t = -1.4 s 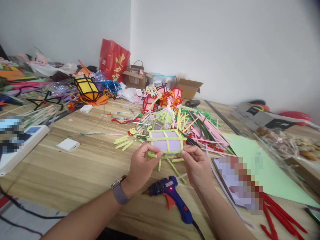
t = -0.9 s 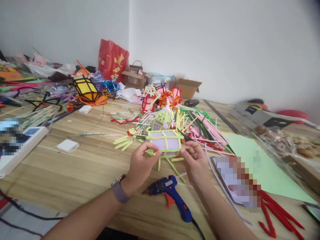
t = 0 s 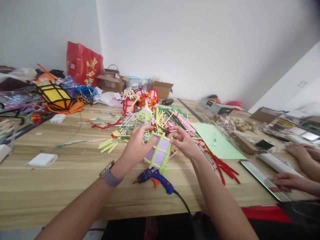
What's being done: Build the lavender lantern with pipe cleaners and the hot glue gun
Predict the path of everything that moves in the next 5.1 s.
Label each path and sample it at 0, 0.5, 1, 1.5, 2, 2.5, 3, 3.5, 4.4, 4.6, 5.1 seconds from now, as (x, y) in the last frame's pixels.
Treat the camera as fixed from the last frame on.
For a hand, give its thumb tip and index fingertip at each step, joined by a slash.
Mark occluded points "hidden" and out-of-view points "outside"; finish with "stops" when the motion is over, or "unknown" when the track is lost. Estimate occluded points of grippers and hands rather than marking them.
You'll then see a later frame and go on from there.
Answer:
lavender lantern with green frame: (158, 151) (155, 158) (154, 153) (148, 148) (146, 148) (146, 147) (143, 143) (146, 147) (148, 147) (146, 144) (135, 133)
blue hot glue gun: (154, 176) (154, 176) (154, 176) (154, 176) (154, 176) (154, 176) (154, 176) (154, 176) (154, 176) (154, 176) (160, 173)
left hand: (153, 138)/(154, 130) (165, 145)/(160, 148) (162, 141)/(155, 142) (155, 135)/(150, 137) (155, 136)/(150, 138) (154, 136)/(150, 138) (149, 132)/(148, 135) (154, 138)/(152, 140) (155, 134)/(154, 137) (153, 132)/(152, 135) (142, 125)/(142, 127)
right hand: (170, 141)/(170, 131) (168, 146)/(168, 139) (162, 140)/(163, 137) (156, 136)/(157, 133) (156, 137)/(156, 134) (157, 135)/(156, 133) (159, 136)/(160, 137) (161, 137)/(156, 134) (162, 136)/(162, 135) (167, 148)/(168, 148) (167, 185)/(164, 179)

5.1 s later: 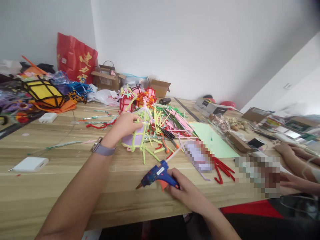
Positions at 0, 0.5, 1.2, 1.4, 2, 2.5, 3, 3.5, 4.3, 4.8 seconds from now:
lavender lantern with green frame: (134, 133) (138, 137) (147, 140) (146, 140) (147, 140) (147, 141) (147, 141) (147, 140) (148, 137) (141, 134)
blue hot glue gun: (161, 174) (185, 129) (178, 138) (178, 138) (178, 138) (178, 138) (178, 138) (178, 138) (181, 137) (154, 170)
left hand: (141, 125)/(141, 127) (146, 128)/(147, 130) (155, 132)/(157, 133) (155, 132)/(157, 133) (156, 132)/(157, 134) (156, 133)/(157, 134) (157, 133)/(158, 135) (157, 133)/(158, 134) (152, 132)/(155, 134) (146, 127)/(147, 128)
right hand: (167, 186)/(164, 181) (180, 138)/(177, 136) (180, 141)/(173, 147) (179, 141)/(173, 147) (180, 141)/(174, 149) (180, 141)/(175, 149) (180, 140)/(175, 150) (180, 140)/(176, 150) (183, 139)/(176, 146) (153, 173)/(158, 180)

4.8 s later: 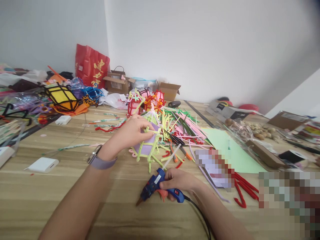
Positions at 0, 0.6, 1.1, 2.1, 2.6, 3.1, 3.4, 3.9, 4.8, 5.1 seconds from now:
lavender lantern with green frame: (146, 141) (148, 145) (157, 155) (153, 142) (155, 139) (158, 139) (160, 138) stops
left hand: (152, 133)/(153, 135) (154, 137)/(158, 137) (161, 148)/(153, 147) (160, 146)/(155, 148) (161, 143)/(159, 146) (163, 143)/(162, 147) (164, 145)/(162, 147) (164, 145)/(162, 147) (168, 147)/(163, 149) (161, 145)/(161, 147)
right hand: (158, 186)/(164, 193) (166, 142)/(162, 141) (165, 142)/(164, 143) (164, 147)/(162, 148) (169, 142)/(168, 148) (170, 139)/(172, 148) (180, 137)/(177, 147) (169, 145)/(178, 144) (167, 147)/(178, 140) (168, 148)/(173, 142)

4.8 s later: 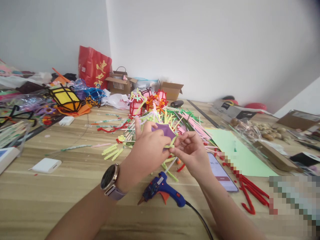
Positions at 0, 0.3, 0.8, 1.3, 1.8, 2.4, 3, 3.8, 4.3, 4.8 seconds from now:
lavender lantern with green frame: (161, 140) (162, 138) (164, 139) (166, 140) (160, 139) (157, 138) (159, 152) (164, 159) (166, 158) (158, 157)
left hand: (170, 149)/(166, 150) (163, 147)/(164, 149) (163, 148)/(163, 151) (164, 150)/(164, 153) (159, 148)/(158, 151) (157, 146)/(155, 148) (160, 153)/(155, 153) (164, 159)/(158, 157) (170, 149)/(172, 133) (159, 160)/(143, 136)
right hand: (170, 149)/(181, 142) (170, 150)/(176, 144) (170, 152)/(176, 143) (168, 152)/(174, 143) (188, 152)/(185, 143) (188, 144)/(192, 152) (193, 143)/(194, 152) (178, 151)/(175, 154) (177, 150)/(175, 141) (173, 152)/(173, 150)

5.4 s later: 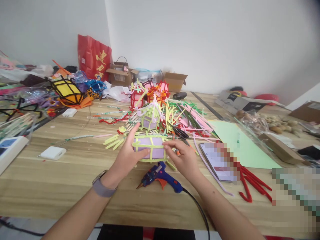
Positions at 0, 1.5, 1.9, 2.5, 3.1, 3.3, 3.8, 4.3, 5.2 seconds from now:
right hand: (166, 147)/(163, 146) (174, 136)/(171, 140) (178, 134)/(180, 148) (186, 139)/(185, 147) (185, 143)/(186, 150) (185, 144)/(184, 147) (187, 147)/(188, 151) (192, 136)/(189, 152) (163, 151)/(159, 146)

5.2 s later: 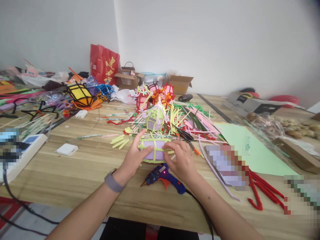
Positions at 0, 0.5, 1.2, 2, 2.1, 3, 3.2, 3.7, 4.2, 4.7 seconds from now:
lavender lantern with green frame: (154, 151) (155, 151) (154, 148) (157, 143) (158, 142) (154, 139) (155, 139) (154, 136) (155, 137) (156, 139)
left hand: (153, 145)/(146, 130) (154, 147)/(147, 131) (152, 144)/(145, 129) (155, 145)/(143, 126) (152, 144)/(146, 129) (144, 137)/(140, 135) (144, 137)/(140, 135) (138, 135)/(137, 133) (139, 136)/(139, 132) (141, 137)/(140, 134)
right hand: (167, 151)/(163, 147) (167, 150)/(164, 143) (167, 144)/(171, 140) (170, 142)/(176, 136) (172, 141)/(178, 135) (186, 142)/(188, 145) (187, 142)/(191, 148) (188, 141)/(193, 149) (186, 134)/(188, 153) (173, 142)/(174, 134)

